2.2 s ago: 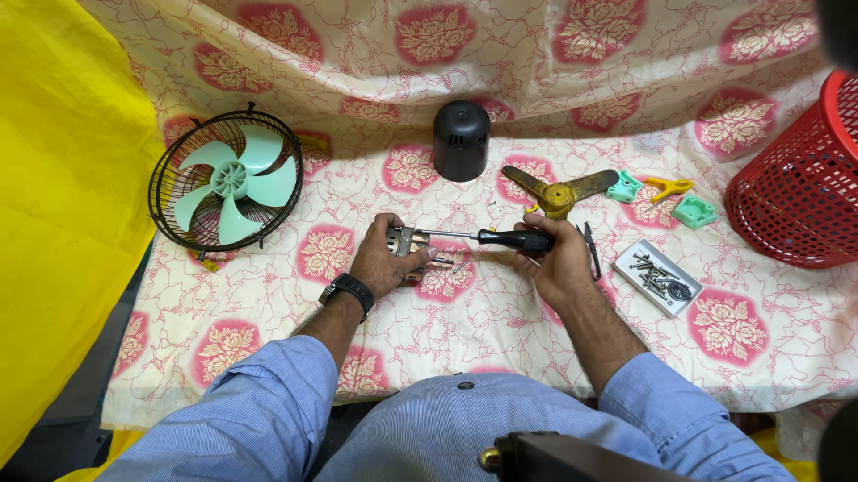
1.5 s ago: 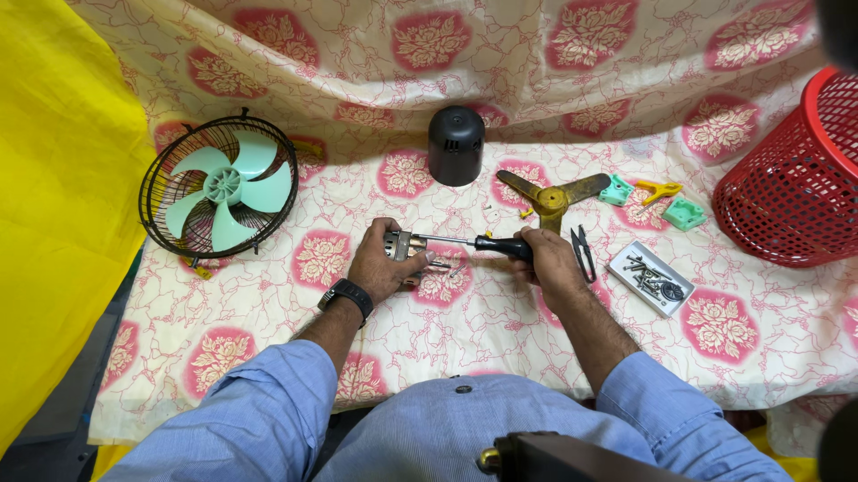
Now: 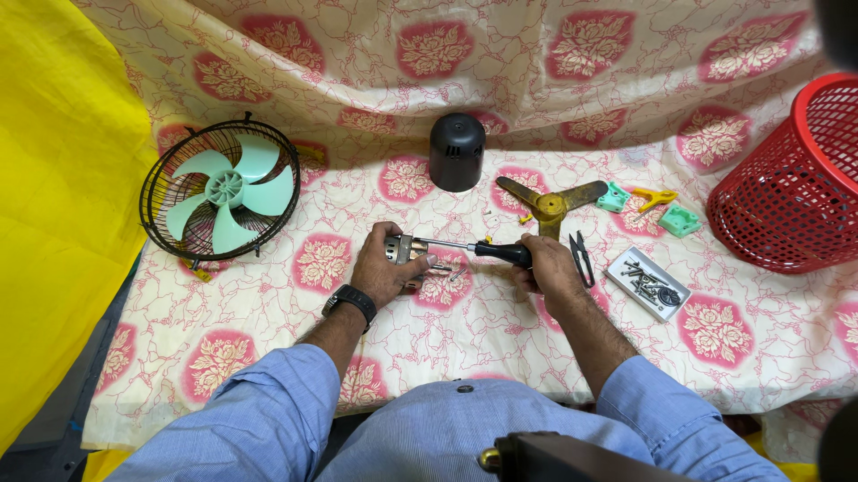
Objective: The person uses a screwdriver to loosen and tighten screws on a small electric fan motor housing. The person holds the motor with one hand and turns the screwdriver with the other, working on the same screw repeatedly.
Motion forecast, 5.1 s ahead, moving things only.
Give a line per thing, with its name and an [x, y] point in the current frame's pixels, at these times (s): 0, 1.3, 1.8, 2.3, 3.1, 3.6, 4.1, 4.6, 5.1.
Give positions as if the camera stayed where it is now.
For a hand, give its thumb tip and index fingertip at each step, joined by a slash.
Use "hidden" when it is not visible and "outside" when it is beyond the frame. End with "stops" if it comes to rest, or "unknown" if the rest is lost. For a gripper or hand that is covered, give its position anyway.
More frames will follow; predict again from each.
right hand: [528, 237]/[519, 251] [530, 228]/[522, 253] [528, 240]/[524, 226] [526, 235]/[519, 253] [533, 236]/[518, 244] [528, 241]/[521, 234] [527, 238]/[519, 262] [530, 232]/[522, 235] [532, 233]/[521, 258]

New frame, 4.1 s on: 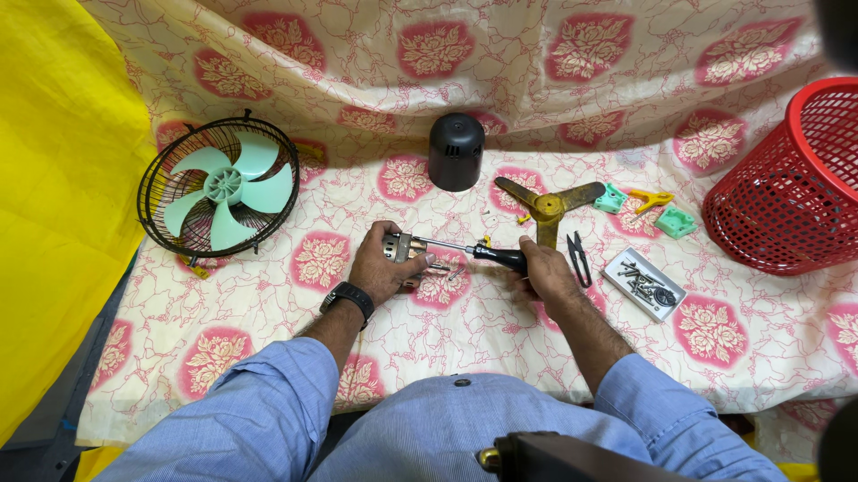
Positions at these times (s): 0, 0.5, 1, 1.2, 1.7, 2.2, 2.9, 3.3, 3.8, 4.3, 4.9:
right hand: [524, 239]/[517, 263] [528, 233]/[520, 236] [529, 234]/[519, 258] [527, 236]/[518, 244] [524, 238]/[518, 245] [529, 242]/[517, 255] [529, 230]/[523, 246] [526, 239]/[521, 251] [529, 238]/[521, 234] [528, 240]/[520, 239] [525, 241]/[516, 266]

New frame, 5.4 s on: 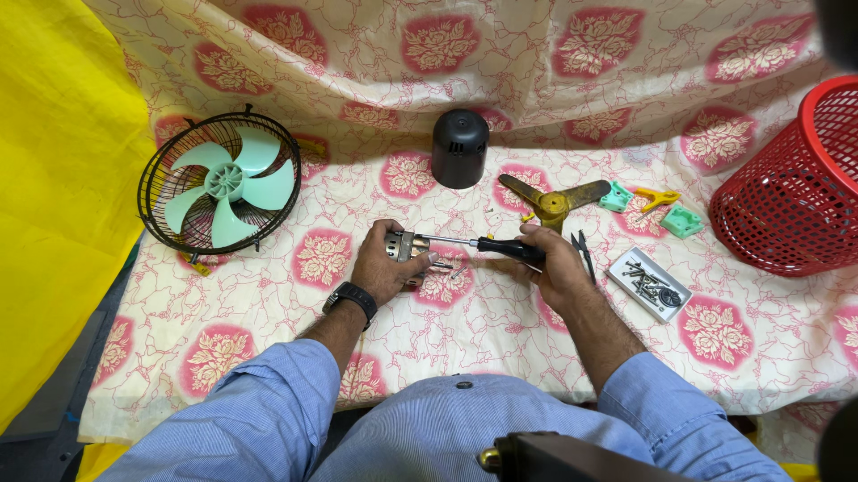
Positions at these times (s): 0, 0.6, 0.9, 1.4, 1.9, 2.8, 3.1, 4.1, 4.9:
right hand: [531, 237]/[523, 230] [534, 224]/[518, 248] [526, 236]/[518, 243] [523, 232]/[520, 241] [524, 235]/[520, 252] [527, 234]/[520, 262] [527, 234]/[523, 236] [535, 228]/[522, 231] [528, 233]/[518, 262]

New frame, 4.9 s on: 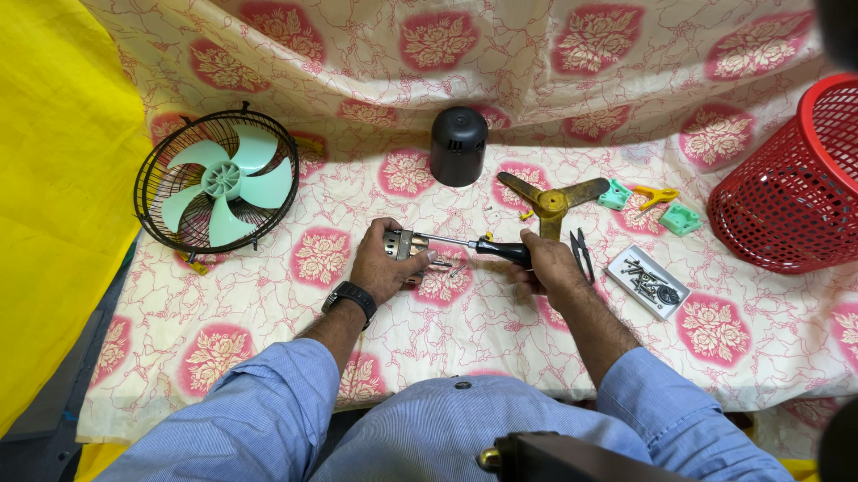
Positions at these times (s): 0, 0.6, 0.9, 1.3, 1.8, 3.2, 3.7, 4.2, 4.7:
right hand: [527, 231]/[517, 260] [526, 234]/[518, 244] [527, 235]/[522, 226] [529, 227]/[525, 219] [530, 221]/[523, 223] [526, 228]/[517, 255] [524, 233]/[520, 229] [529, 231]/[519, 259] [524, 240]/[519, 228]

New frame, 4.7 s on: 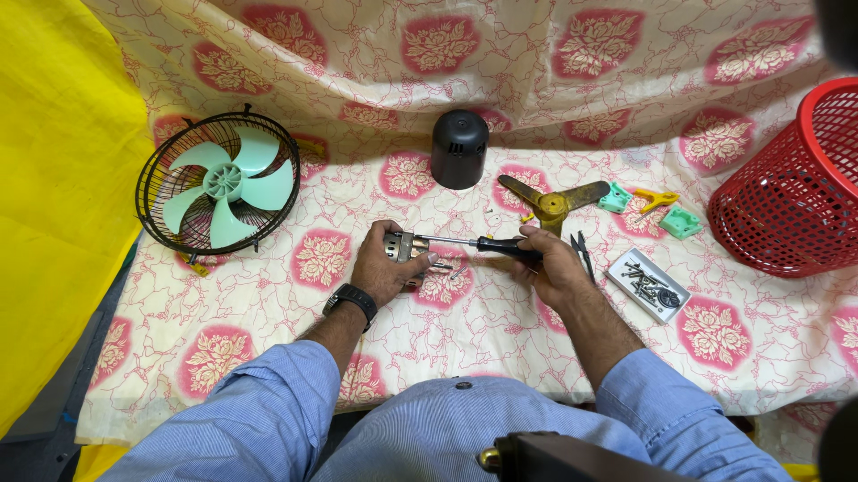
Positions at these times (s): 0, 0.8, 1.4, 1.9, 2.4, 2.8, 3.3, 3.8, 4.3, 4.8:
right hand: [525, 243]/[520, 231] [531, 234]/[517, 242] [544, 221]/[522, 239] [523, 236]/[517, 255] [524, 235]/[516, 244] [524, 241]/[514, 249] [530, 229]/[523, 231] [534, 233]/[522, 262] [533, 236]/[525, 242] [534, 239]/[525, 222]

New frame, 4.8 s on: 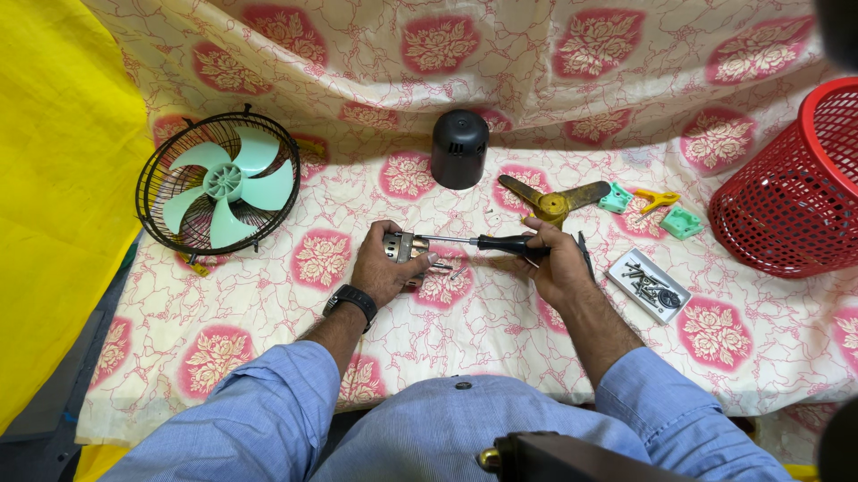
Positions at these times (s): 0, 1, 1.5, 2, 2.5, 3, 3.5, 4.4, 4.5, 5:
right hand: [534, 239]/[526, 222] [530, 230]/[523, 234] [537, 219]/[528, 220] [527, 235]/[523, 260] [529, 236]/[529, 217] [528, 230]/[524, 255] [532, 223]/[523, 231] [526, 234]/[519, 261] stops

